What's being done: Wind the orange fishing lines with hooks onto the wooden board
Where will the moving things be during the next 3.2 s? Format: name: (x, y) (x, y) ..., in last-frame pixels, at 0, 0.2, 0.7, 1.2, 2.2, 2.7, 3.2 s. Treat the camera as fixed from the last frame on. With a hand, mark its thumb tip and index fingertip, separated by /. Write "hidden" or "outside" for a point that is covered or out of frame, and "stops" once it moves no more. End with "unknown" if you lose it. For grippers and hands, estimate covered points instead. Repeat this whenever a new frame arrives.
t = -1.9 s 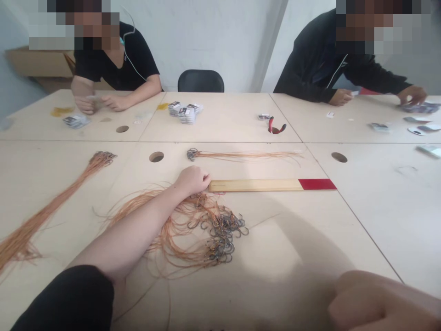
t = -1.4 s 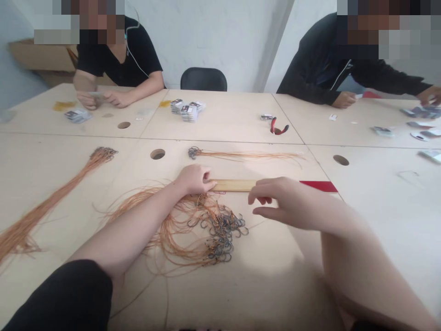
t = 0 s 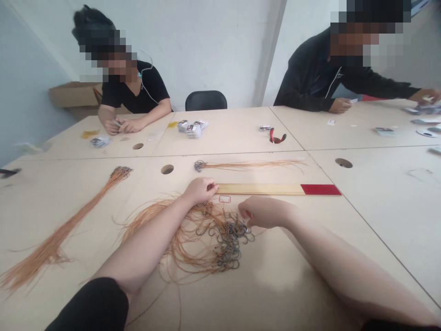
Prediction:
fishing hook with orange line: hidden hidden (243, 228) (248, 225) hidden hidden (326, 146)
left hand: (218, 187)/(212, 193) (218, 189)/(213, 191) (220, 198)/(220, 185) (223, 196)/(223, 179) (225, 197)/(224, 185) (225, 197)/(224, 184) (224, 196)/(223, 179)
right hand: (251, 225)/(248, 220) (250, 227)/(246, 217) (251, 224)/(248, 229) (260, 223)/(254, 227) unknown

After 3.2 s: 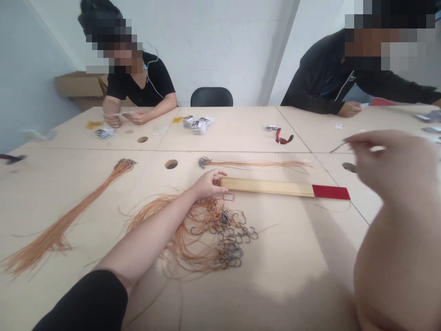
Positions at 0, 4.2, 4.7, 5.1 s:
left hand: (229, 193)/(228, 176) (231, 186)/(230, 185) (230, 185)/(230, 185) (228, 182)/(227, 182)

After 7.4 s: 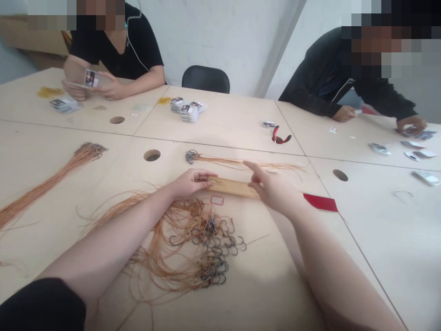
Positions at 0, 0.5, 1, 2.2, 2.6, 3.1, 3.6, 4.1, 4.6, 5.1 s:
right hand: (253, 183)/(244, 164) (317, 191)/(315, 178) (319, 181)/(330, 173) (224, 194)/(213, 181) stops

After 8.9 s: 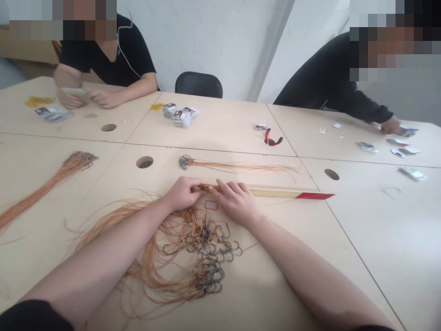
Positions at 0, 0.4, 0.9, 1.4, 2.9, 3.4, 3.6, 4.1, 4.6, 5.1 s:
wooden board with red end: (267, 192) (268, 192) (268, 192) (268, 193) (263, 195) (264, 198) (264, 198) (264, 198) (267, 198) (317, 201)
fishing hook with orange line: (206, 187) (206, 187) (207, 186) (207, 186) (205, 188) (204, 189) (204, 189) (205, 189) (206, 189) (238, 184)
left hand: (205, 191)/(210, 187) (204, 190)/(211, 185) (205, 190)/(211, 185) (204, 190)/(211, 185) (203, 197)/(203, 191) (204, 198)/(203, 193) (204, 198)/(204, 193) (204, 197)/(204, 193) (205, 198)/(205, 193) (205, 192)/(209, 176)

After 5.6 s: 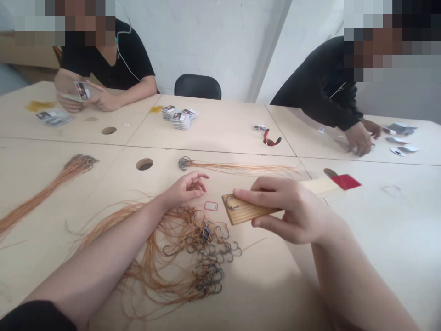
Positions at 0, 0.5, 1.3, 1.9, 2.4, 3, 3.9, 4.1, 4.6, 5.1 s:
wooden board with red end: (298, 193) (301, 196) (280, 199) (276, 208) (272, 206) stops
fishing hook with orange line: (232, 201) (229, 213) (210, 197) (210, 192) stops
left hand: (205, 194)/(209, 178) (205, 194)/(209, 179) (208, 204)/(210, 191) (212, 203)/(212, 189) (210, 203)/(211, 192) (210, 205)/(210, 192) (207, 200)/(211, 191) stops
right hand: (256, 222)/(234, 191) (257, 234)/(231, 203) (218, 209)/(211, 193) (217, 205)/(212, 189) (216, 206)/(210, 191) (217, 207)/(210, 199) (220, 205)/(209, 197) (218, 206)/(208, 199) (219, 207)/(209, 200) (220, 206)/(208, 194)

